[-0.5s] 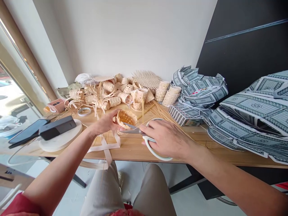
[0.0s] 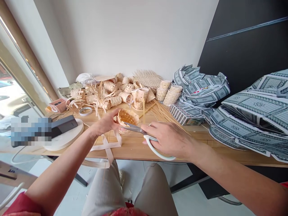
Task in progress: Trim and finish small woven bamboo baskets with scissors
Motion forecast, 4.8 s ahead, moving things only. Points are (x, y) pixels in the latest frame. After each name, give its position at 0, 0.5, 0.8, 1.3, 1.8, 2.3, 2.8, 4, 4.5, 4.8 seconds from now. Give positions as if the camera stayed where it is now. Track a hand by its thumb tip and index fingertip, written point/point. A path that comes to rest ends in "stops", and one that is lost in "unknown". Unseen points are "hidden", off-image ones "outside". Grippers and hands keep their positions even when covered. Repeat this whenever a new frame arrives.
white-handled scissors: (148, 136) (147, 137) (146, 136) (147, 137) (147, 137) (147, 137) (146, 137) hidden (186, 132) (186, 132)
white fabric ribbon: (108, 146) (108, 146) (108, 146) (108, 146) (108, 146) (108, 146) (108, 146) (108, 146) (108, 146) (114, 152)
left hand: (129, 130)/(129, 114) (129, 131)/(128, 116) (127, 132)/(129, 115) (128, 132)/(128, 116) (130, 132)/(128, 118) (130, 134)/(130, 117) (129, 133)/(129, 119) (131, 126)/(127, 114) (117, 118)/(121, 109) (123, 135)/(130, 126)
right hand: (145, 140)/(144, 133) (146, 138)/(144, 133) (145, 139)/(144, 134) (146, 139)/(145, 135) (145, 141)/(146, 136) (145, 142)/(146, 138) (145, 141)/(144, 136) (173, 128)/(169, 129) (126, 137)/(121, 129) (121, 144)/(121, 146)

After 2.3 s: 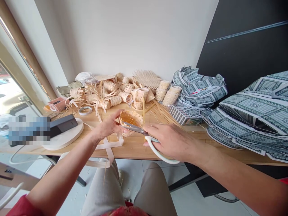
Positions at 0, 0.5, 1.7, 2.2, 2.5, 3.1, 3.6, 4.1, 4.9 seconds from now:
white-handled scissors: (148, 136) (148, 136) hidden (187, 133) stops
white fabric ribbon: (110, 145) (110, 145) (110, 145) (110, 145) (115, 151) (120, 146) (117, 126) (124, 120) (133, 121)
left hand: (131, 134)/(131, 117) (131, 133)/(130, 118) (132, 125)/(127, 114) (119, 117)/(122, 108) (125, 135)/(131, 125) (108, 143)/(106, 148) (108, 113)/(110, 118) (127, 117)/(125, 120) (128, 121)/(129, 122)
right hand: (146, 141)/(147, 137) (146, 140)/(145, 136) (173, 128)/(169, 129) (127, 136)/(122, 128) (123, 143)/(123, 146) (129, 145)/(134, 151) (131, 120)/(131, 123) (133, 114)/(133, 115) (139, 117)/(132, 120)

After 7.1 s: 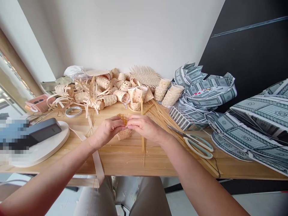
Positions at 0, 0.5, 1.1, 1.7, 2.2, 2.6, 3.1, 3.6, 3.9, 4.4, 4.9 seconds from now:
small woven bamboo basket: (123, 128) (125, 123) (126, 121) (126, 121) (127, 121) (127, 121) (127, 121) (126, 122) (128, 122) (133, 124) (132, 126)
left hand: (126, 127)/(125, 130) (125, 126)/(127, 126) (125, 126)/(127, 126) (126, 125)/(125, 130) (126, 125)/(127, 125) (127, 125)/(128, 128) (127, 125)/(128, 130) (127, 124)/(127, 129) (126, 126)/(127, 128) (127, 127)/(125, 126) (125, 125)/(123, 125)
right hand: (127, 126)/(126, 130) (127, 125)/(127, 131) (130, 123)/(130, 126) (130, 124)/(130, 125) (133, 123)/(129, 125) (135, 122)/(130, 124) (130, 123)/(130, 126) (130, 124)/(130, 127) (129, 124)/(130, 127) (136, 126)/(134, 123) (218, 157)/(222, 165)

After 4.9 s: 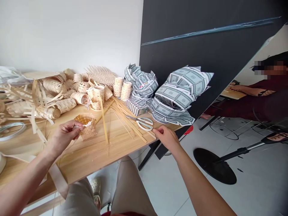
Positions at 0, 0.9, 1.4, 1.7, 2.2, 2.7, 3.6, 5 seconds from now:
small woven bamboo basket: (86, 127) (86, 126) (86, 127) (84, 128) (84, 128) (85, 127) (86, 126) (72, 150)
needle with dark thread: (154, 133) (162, 135) (147, 136) (134, 139) (125, 153) (129, 152) (132, 147) (77, 183)
left hand: (83, 128)/(83, 128) (84, 129)/(82, 130) (85, 128)/(83, 129) (85, 129)/(83, 129) (85, 129)/(83, 130) (85, 128)/(83, 130) (86, 128)/(83, 130) (69, 156)/(70, 158)
right hand: (155, 129)/(158, 133) (163, 128)/(168, 130) (157, 124)/(159, 134) (139, 128)/(150, 134) (119, 135)/(119, 134) (127, 138)/(126, 142) (131, 140)/(125, 136) (89, 161)/(73, 168)

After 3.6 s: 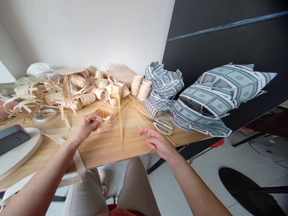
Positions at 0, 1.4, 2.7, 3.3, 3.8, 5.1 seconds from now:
small woven bamboo basket: (104, 119) (96, 139) (103, 133) (105, 136) (96, 140) (103, 135)
white fabric ribbon: (79, 164) outside (17, 214) outside outside outside
needle with dark thread: (148, 147) (101, 167) (113, 155) (119, 154) (100, 178) (109, 163)
left hand: (104, 121)/(102, 122) (94, 144)/(93, 146) (106, 153)/(111, 151) (104, 158)/(107, 156) (98, 160)/(101, 160) (102, 151)/(107, 151)
right hand: (147, 140)/(140, 135) (111, 152)/(97, 154) (116, 155)/(114, 158) (135, 139)/(129, 142) (112, 162)/(106, 164) (111, 143)/(109, 150)

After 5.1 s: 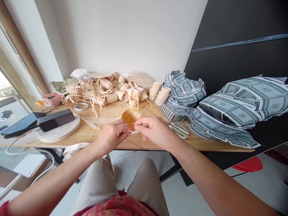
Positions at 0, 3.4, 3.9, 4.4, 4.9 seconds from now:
small woven bamboo basket: (130, 121) (134, 130) (131, 132) (135, 133) (134, 134)
white fabric ribbon: (76, 149) (91, 126) stops
needle with dark thread: (134, 139) hidden (136, 142) stops
left hand: (129, 131)/(131, 132) (128, 144)/(129, 145) (126, 148)/(128, 149) (132, 149)/(132, 150) (132, 148)/(135, 150)

